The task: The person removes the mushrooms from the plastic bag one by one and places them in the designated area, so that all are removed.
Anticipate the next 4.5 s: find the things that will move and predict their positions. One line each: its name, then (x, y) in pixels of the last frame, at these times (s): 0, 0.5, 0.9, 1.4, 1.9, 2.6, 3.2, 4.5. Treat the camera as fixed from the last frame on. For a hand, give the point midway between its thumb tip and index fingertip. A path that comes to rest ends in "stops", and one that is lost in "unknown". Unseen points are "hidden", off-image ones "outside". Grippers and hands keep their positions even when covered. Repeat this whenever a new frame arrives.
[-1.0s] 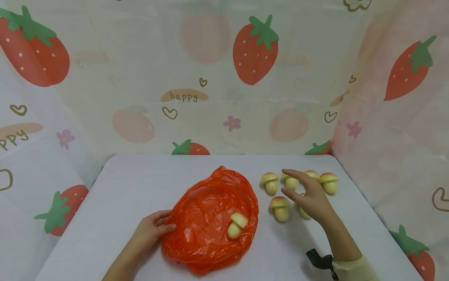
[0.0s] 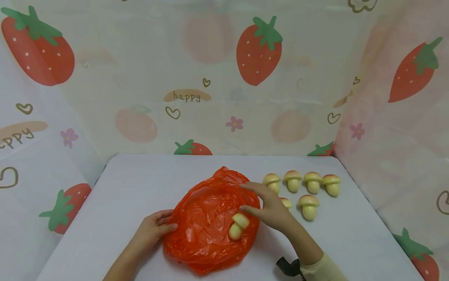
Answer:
yellow toy mushroom with reddish cap: (239, 226) (239, 226) (239, 226) (239, 225) (238, 221) (245, 204) (260, 199) (322, 197)
right hand: (236, 193) (234, 209) (236, 213) (235, 215) (235, 211) (242, 197) (256, 193) (314, 190)

